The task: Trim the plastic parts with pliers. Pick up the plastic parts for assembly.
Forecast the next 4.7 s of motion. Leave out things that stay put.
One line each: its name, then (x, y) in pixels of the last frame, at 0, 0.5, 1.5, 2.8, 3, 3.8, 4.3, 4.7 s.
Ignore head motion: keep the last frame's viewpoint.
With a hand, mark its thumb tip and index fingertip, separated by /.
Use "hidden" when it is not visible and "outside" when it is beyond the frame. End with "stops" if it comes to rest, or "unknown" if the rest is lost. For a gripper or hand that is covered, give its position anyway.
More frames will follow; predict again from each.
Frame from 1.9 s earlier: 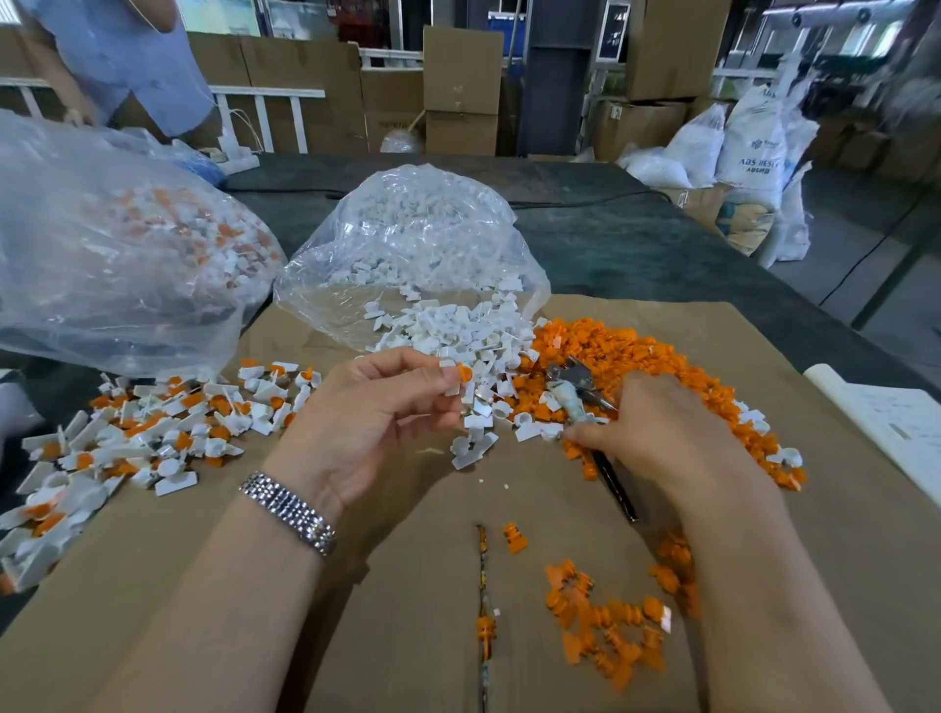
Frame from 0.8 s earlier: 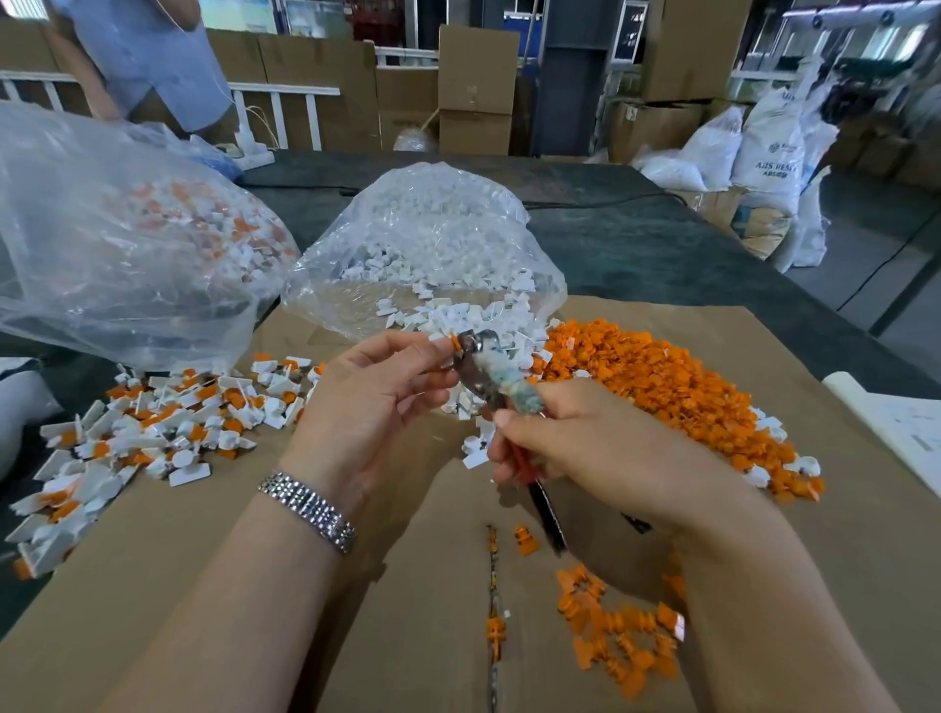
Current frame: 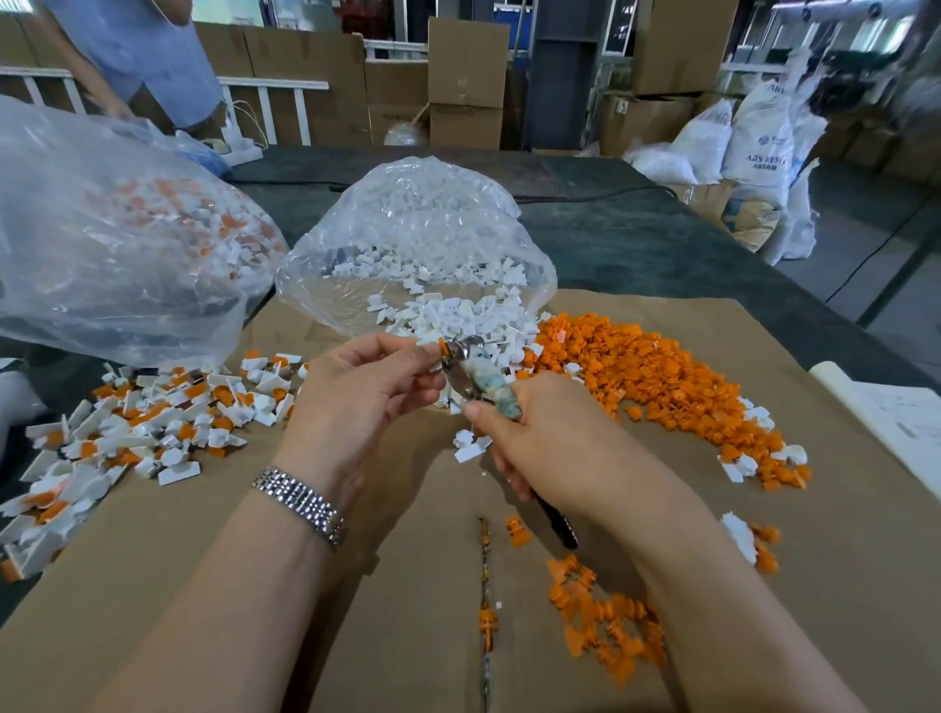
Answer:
pliers with red and black handles: (501, 398) (603, 384) (642, 497) (642, 497) (642, 497) (642, 497) (588, 399) (580, 348)
white plastic part: hidden hidden (484, 382) (473, 366) (472, 362) (470, 364) (457, 356) (447, 343)
orange plastic insert: hidden hidden hidden (493, 356) (492, 355) (484, 372) (467, 360) (457, 345)
left hand: (438, 352)/(434, 355) (357, 361)/(348, 344) (471, 385)/(485, 374) (467, 371)/(497, 356) (469, 366)/(488, 360) (478, 380)/(473, 375) (466, 363)/(461, 361) (453, 350)/(453, 348)
right hand: (460, 399)/(499, 448) (566, 391)/(609, 405) (587, 416)/(578, 417) (491, 374)/(507, 360) (489, 383)/(486, 337) (483, 389)/(479, 364) (570, 427)/(625, 416) (546, 361)/(558, 395)

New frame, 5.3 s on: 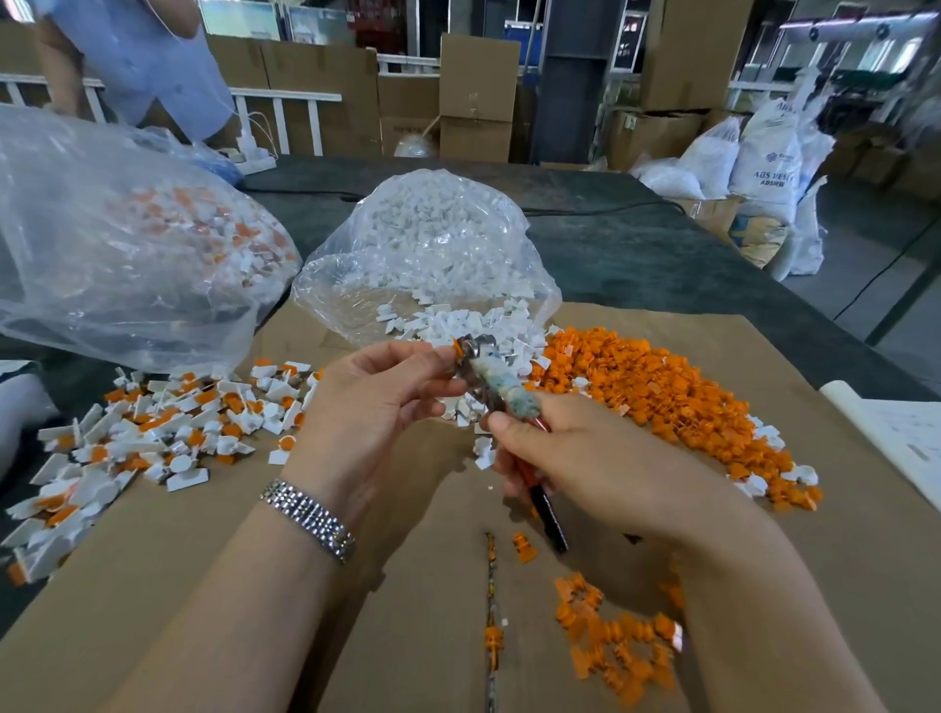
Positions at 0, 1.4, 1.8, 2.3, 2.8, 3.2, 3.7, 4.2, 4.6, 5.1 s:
pliers with red and black handles: (518, 400) (586, 370) (606, 395) (657, 514) stops
white plastic part: hidden hidden (486, 458) (487, 447) (483, 382) (491, 389) (492, 397) (481, 382) (480, 386) (488, 386)
orange plastic insert: hidden (537, 502) (537, 502) (530, 503) (520, 381) (520, 371) (513, 384) (502, 379) (499, 384) (501, 389)
left hand: (454, 353)/(454, 357) (448, 344)/(455, 349) (346, 354)/(344, 350) (503, 445)/(485, 435) (482, 396)/(502, 384) (488, 395)/(509, 378) (489, 397)/(503, 382) (479, 388)/(509, 377) (481, 396)/(508, 389) (496, 395)/(492, 401)
right hand: (488, 415)/(498, 454) (559, 380)/(580, 399) (578, 412)/(635, 396) (513, 512)/(534, 494) (529, 381)/(537, 375) (522, 383)/(519, 365) (507, 396)/(517, 386) (503, 411)/(506, 361) (507, 400)/(506, 375) (504, 405)/(506, 381)

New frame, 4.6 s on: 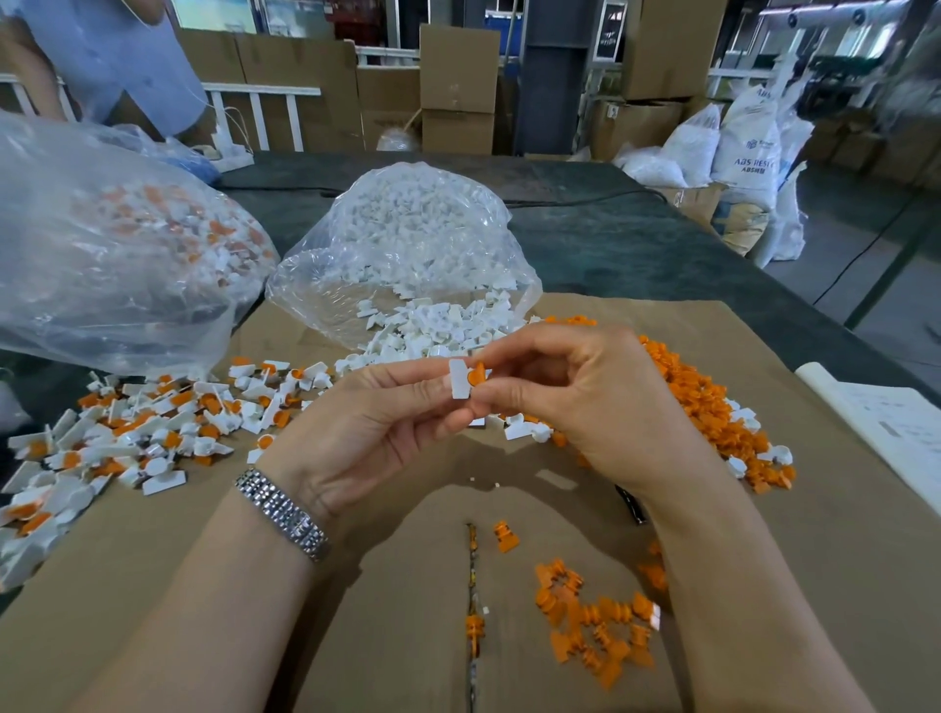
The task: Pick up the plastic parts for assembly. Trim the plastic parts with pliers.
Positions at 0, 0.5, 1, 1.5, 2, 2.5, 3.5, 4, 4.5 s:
pliers with red and black handles: (631, 504) (631, 504) (587, 402) (589, 405) (522, 385) (497, 392) (571, 372) (595, 385) (655, 414)
white plastic part: (459, 378) (467, 378) (444, 361) (440, 355) (429, 343) (433, 350) (444, 366) hidden hidden
orange plastic insert: (476, 375) (479, 380) (454, 360) (450, 353) (438, 338) (441, 346) (454, 360) hidden hidden
left hand: (457, 387)/(484, 379) (472, 386)/(468, 392) (449, 365)/(445, 361) (443, 357)/(444, 353) (432, 347)/(439, 344) (440, 349)/(437, 355) (437, 348)/(436, 360) (316, 352)/(309, 339) (490, 414)/(498, 380)
right hand: (482, 390)/(481, 365) (481, 395)/(482, 372) (546, 411)/(601, 390) (569, 425)/(617, 422) (499, 400)/(494, 419) (465, 401)/(488, 437) (550, 380)/(577, 400) (575, 392)/(612, 369) (489, 418)/(498, 409)

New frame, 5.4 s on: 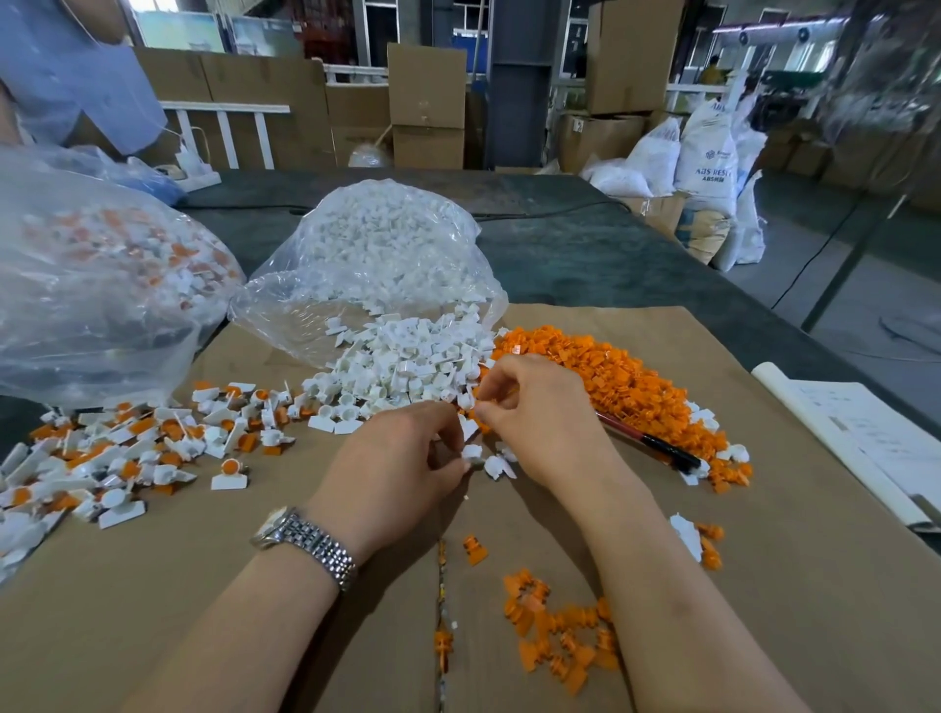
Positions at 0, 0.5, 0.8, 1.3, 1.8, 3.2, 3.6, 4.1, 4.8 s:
pliers with red and black handles: (617, 426) (617, 426) (617, 426) (617, 426) (617, 426) (617, 426) (617, 426) (560, 410) (482, 406)
white plastic part: (469, 453) (440, 395) (430, 390) (434, 392) (430, 403) (423, 378) (421, 380) (398, 374) (402, 366)
orange plastic insert: hidden (470, 377) (444, 373) (442, 386) (434, 387) (439, 377) (434, 383) (405, 363) (410, 360)
left hand: (467, 455)/(458, 450) (448, 412)/(457, 390) (440, 404)/(432, 388) (431, 394)/(439, 384) (423, 382)/(440, 396) (421, 385)/(439, 361) (427, 391)/(416, 395) (407, 368)/(403, 372) (407, 362)/(405, 370)
right hand: (481, 397)/(481, 394) (474, 362)/(471, 359) (455, 365)/(452, 363) (447, 381)/(447, 375) (445, 386)/(434, 381) (448, 390)/(440, 363) (436, 403)/(429, 375) (547, 425)/(582, 422) (441, 417)/(466, 449)

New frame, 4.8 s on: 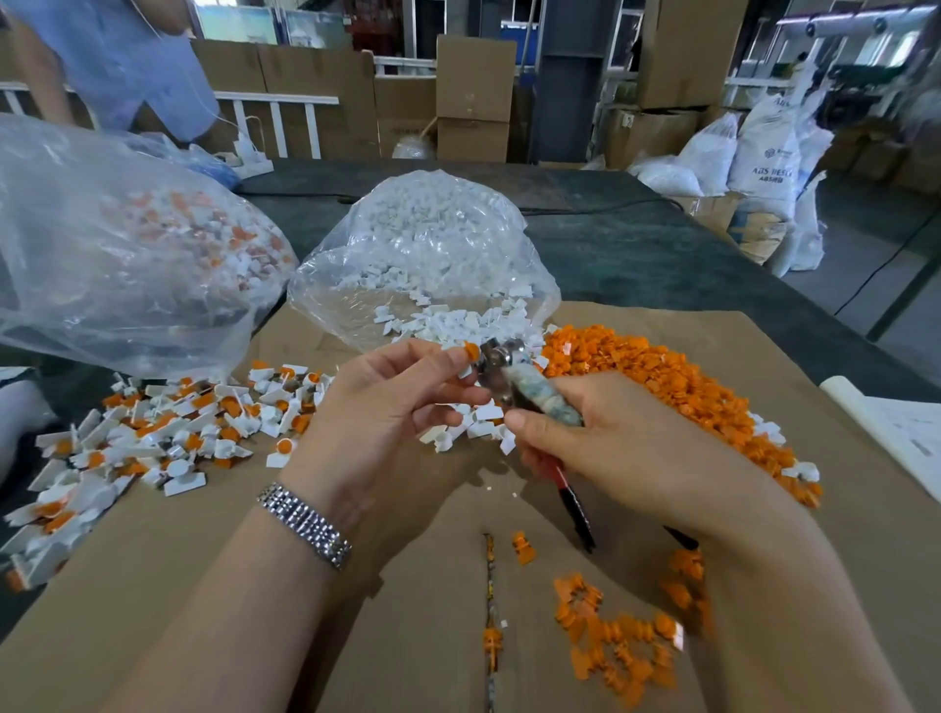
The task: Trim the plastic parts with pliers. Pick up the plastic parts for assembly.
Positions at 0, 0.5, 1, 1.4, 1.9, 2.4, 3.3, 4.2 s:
pliers with red and black handles: (547, 403) (524, 400) (512, 397) (590, 364) (603, 395) (632, 521) stops
white plastic part: (463, 357) (457, 364) (451, 377) hidden hidden hidden hidden hidden
orange plastic insert: (472, 351) (469, 364) (460, 371) hidden hidden hidden hidden hidden
white plastic part: hidden hidden hidden hidden hidden (447, 424) (477, 371) (483, 371)
orange plastic insert: hidden hidden hidden hidden hidden hidden (519, 354) (499, 359)
left hand: (470, 353)/(465, 361) (464, 366)/(459, 381) (441, 366)/(449, 390) (358, 367)/(360, 393) (453, 423)/(443, 411) (452, 418)/(450, 421) (467, 375)/(489, 361) (477, 371)/(498, 357)
right hand: (500, 411)/(522, 446) (476, 394)/(511, 433) (473, 385)/(510, 442) (562, 364)/(587, 397) (567, 406)/(607, 385) (577, 464)/(578, 435) (533, 352)/(528, 352) (493, 353)/(501, 368)

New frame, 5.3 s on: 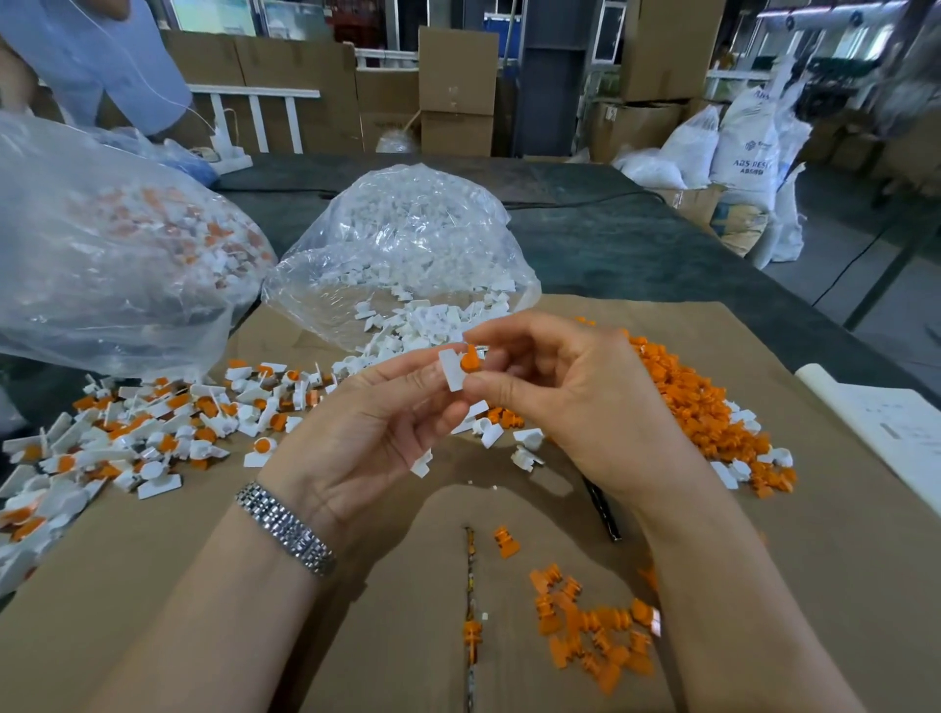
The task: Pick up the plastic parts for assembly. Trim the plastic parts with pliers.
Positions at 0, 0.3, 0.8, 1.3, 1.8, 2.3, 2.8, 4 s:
pliers with red and black handles: (597, 500) (597, 500) (597, 500) (597, 500) (597, 500) (571, 413) (504, 391) (552, 388)
white plastic part: (451, 369) (459, 357) (454, 360) (450, 358) (454, 363) (441, 353) (428, 347) (432, 362)
orange plastic insert: (470, 360) (477, 356) (465, 363) (460, 362) (468, 365) (449, 347) (438, 341) (439, 352)
left hand: (453, 370)/(476, 349) (452, 360)/(465, 359) (461, 377)/(448, 372) (452, 371)/(451, 369) (464, 374)/(452, 369) (444, 363)/(442, 360) (433, 351)/(428, 349) (425, 350)/(426, 361)
right hand: (472, 383)/(469, 344) (479, 376)/(478, 353) (467, 371)/(474, 366) (472, 371)/(469, 363) (490, 347)/(484, 348) (557, 439)/(594, 426) (475, 403)/(482, 431) (530, 395)/(567, 416)

